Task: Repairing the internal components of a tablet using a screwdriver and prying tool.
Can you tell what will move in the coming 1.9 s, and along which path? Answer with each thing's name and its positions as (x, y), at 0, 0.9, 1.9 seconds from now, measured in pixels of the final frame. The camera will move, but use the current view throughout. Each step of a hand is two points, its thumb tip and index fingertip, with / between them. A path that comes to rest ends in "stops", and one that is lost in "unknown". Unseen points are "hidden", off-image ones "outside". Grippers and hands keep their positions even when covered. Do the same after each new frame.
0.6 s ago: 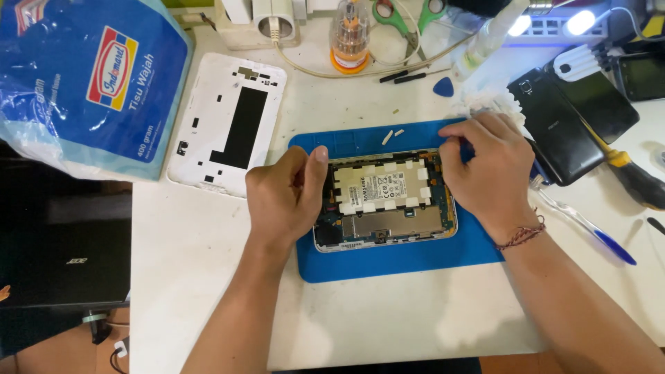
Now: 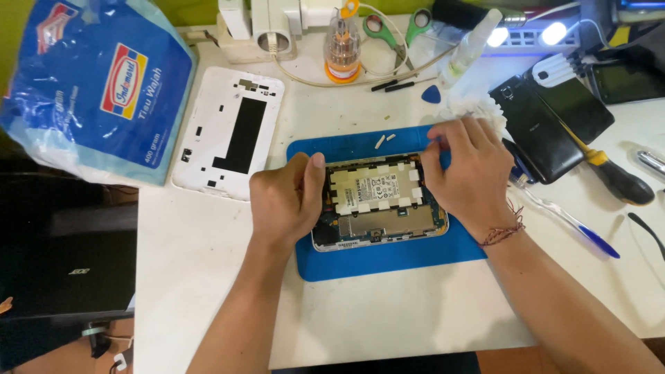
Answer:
left hand: (317, 156)/(306, 196) (348, 155)/(339, 165) (516, 158)/(524, 149)
right hand: (435, 139)/(431, 140) (437, 156)/(452, 194) (553, 150)/(566, 136)

